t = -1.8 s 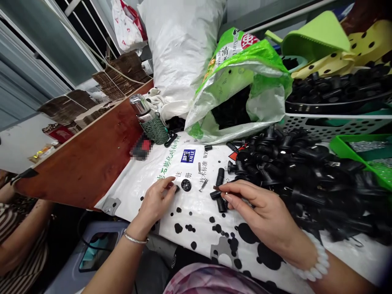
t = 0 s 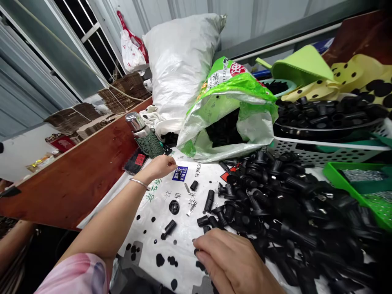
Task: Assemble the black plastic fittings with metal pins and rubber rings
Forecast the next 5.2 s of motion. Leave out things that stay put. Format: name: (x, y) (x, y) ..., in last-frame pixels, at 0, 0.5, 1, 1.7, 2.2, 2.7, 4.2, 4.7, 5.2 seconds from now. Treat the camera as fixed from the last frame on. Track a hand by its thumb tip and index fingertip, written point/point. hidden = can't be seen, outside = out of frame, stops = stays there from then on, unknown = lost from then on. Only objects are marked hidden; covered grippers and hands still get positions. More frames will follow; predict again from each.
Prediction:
black round plastic cap: (174, 207) (174, 207) (174, 207) (174, 205) (185, 209) (192, 223) hidden hidden outside
flat metal pin: hidden hidden hidden hidden (202, 221) (197, 227) hidden hidden hidden
left hand: (177, 166)/(176, 168) (187, 170)/(186, 172) (186, 173)/(185, 174) (183, 210)/(174, 200) (182, 211)/(190, 198) (187, 224)/(199, 210) unknown
right hand: (208, 246)/(195, 252) (207, 250)/(195, 255) (207, 252)/(196, 260) (205, 252)/(195, 259) (217, 229)/(213, 221) (212, 235)/(203, 229) unknown

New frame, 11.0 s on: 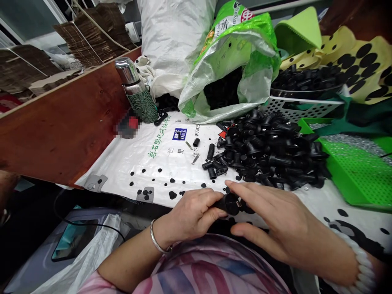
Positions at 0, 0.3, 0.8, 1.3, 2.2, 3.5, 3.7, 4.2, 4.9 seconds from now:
black round plastic cap: (232, 203) (231, 200) (229, 200) (230, 205) (183, 166) (195, 152) (196, 151) (196, 151) hidden
black plastic tube fitting: (221, 203) (221, 200) (218, 200) (221, 204) (177, 169) (189, 154) (190, 154) (190, 154) hidden
flat metal pin: (195, 158) (195, 158) (195, 158) (195, 158) hidden (218, 149) (220, 147) (224, 143) (229, 137)
left hand: (225, 210)/(226, 207) (222, 205)/(223, 203) (222, 207)/(224, 204) (222, 207)/(223, 207) (179, 170)/(179, 164) (199, 150)/(197, 141) (213, 121)/(211, 118) (231, 96)/(227, 94) (210, 135)/(207, 131)
right hand: (233, 220)/(228, 189) (229, 214)/(234, 195) (229, 215)/(225, 185) (229, 211)/(222, 192) (194, 163)/(195, 167) (225, 151)/(217, 150) (230, 154)/(222, 157) (235, 153)/(230, 153) (237, 137)/(230, 135)

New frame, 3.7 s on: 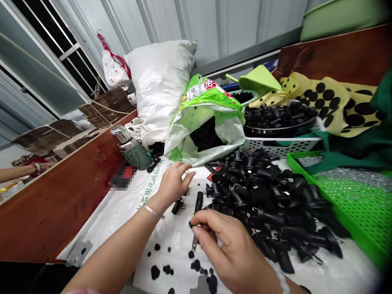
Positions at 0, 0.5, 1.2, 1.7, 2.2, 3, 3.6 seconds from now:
flat metal pin: (188, 216) (192, 210) (197, 203) (190, 211) (194, 207) (189, 212) (183, 221)
black round plastic cap: hidden hidden (186, 196) (184, 214) (198, 216) (185, 220) (181, 219)
left hand: (194, 172)/(193, 167) (214, 139)/(210, 137) (185, 194)/(186, 186) (182, 215)/(185, 200) (194, 215)/(203, 206) (176, 210)/(197, 217) (176, 218)/(187, 212)
right hand: (198, 227)/(191, 230) (207, 222)/(200, 223) (207, 201)/(202, 196) (200, 206)/(199, 201) (203, 202)/(202, 197) (201, 207)/(201, 200) (198, 221)/(193, 217)

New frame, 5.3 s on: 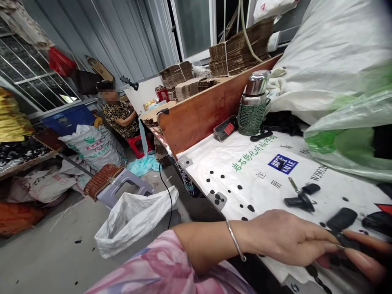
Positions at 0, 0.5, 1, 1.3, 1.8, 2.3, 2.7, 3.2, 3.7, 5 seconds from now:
black round plastic cap: (344, 242) (363, 241) (361, 242) (372, 248) (376, 255) (378, 255) outside outside (387, 260) (389, 255)
left hand: (331, 251)/(346, 256) (345, 250)/(361, 254) (355, 245)/(368, 257) (356, 242)/(365, 257) (358, 247)/(368, 263) (372, 252)/(370, 270) outside/(383, 275) (383, 262)/(380, 277) (374, 257)/(380, 272) (382, 257)/(372, 274)

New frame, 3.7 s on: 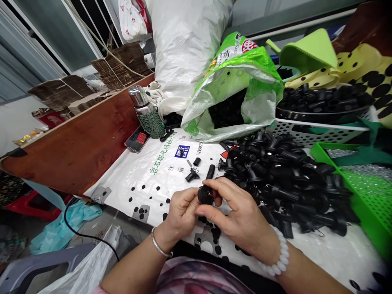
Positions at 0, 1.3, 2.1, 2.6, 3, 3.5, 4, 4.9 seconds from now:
black round plastic cap: (205, 195) (206, 192) (204, 190) (208, 190) (205, 194) (209, 191) (205, 192) (206, 187)
left hand: (204, 197)/(211, 201) (206, 194)/(211, 205) (202, 195)/(207, 177) (214, 202)/(213, 177) (203, 197)/(210, 196) (200, 193)/(207, 193) (201, 193)/(207, 193) (202, 191)/(211, 187)
right hand: (199, 205)/(201, 185) (212, 192)/(208, 187) (211, 190)/(207, 193) (213, 186)/(209, 189) (208, 194)/(207, 186) (204, 198)/(204, 181) (201, 202)/(200, 181) (203, 194)/(205, 178)

